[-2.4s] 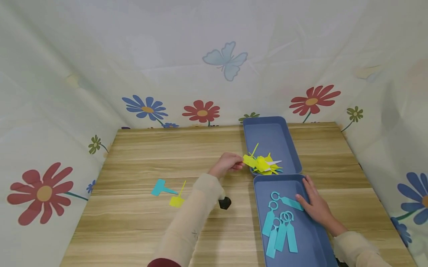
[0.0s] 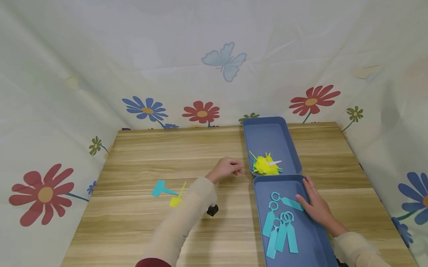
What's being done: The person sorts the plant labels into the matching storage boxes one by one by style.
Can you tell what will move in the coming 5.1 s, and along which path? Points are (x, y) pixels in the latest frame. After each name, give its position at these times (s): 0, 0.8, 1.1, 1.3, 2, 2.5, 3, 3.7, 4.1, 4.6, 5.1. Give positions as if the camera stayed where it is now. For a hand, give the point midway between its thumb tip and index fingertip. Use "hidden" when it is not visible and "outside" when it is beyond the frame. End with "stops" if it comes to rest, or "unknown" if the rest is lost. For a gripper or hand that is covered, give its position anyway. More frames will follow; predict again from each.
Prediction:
teal T-shaped plant label: (161, 189) (161, 189) (161, 189) (161, 189) (161, 189) (160, 191) (157, 194) (179, 186) (192, 179) (217, 166) (241, 160)
left hand: (237, 166) (185, 163) (171, 172) (164, 177) (157, 187) (155, 187) (149, 185) (166, 181) (181, 175) (205, 162) (228, 158)
right hand: (293, 186) (293, 186) (293, 187) (294, 188) (298, 207) stops

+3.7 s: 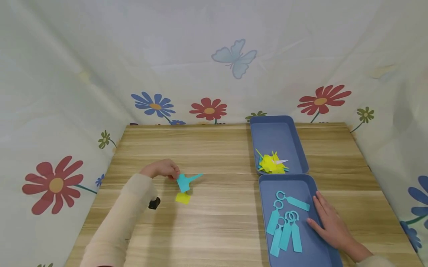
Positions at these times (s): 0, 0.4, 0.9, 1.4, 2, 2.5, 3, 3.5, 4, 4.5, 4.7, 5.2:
teal T-shaped plant label: (185, 182) (199, 175) (223, 163) (248, 158) (263, 160) (271, 165) (277, 167) stops
left hand: (173, 176) (187, 171) (212, 159) (234, 155) (251, 159) (259, 165) (262, 167) (263, 167) (252, 166) (232, 160) (223, 158) (200, 158)

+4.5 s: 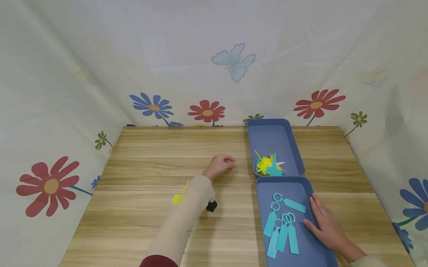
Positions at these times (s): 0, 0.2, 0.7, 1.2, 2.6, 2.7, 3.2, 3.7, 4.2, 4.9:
left hand: (230, 162) (221, 160) (197, 159) (185, 172) (174, 199) (174, 199) (173, 200) (178, 190) (181, 190) (182, 191)

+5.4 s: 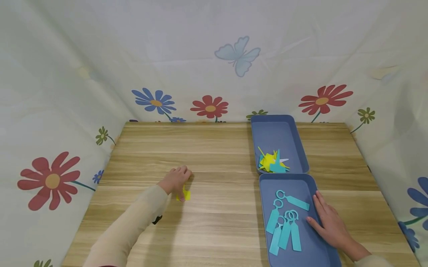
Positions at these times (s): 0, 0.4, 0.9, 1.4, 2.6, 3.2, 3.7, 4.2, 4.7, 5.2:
yellow T-shaped plant label: (185, 194) (184, 194) (184, 194) (182, 193) (218, 179) (247, 169) (265, 162) (276, 160) (279, 163) hidden
left hand: (185, 187) (182, 191) (179, 194) (180, 191) (210, 172) (233, 161) (249, 158) (260, 157) (264, 161) unknown

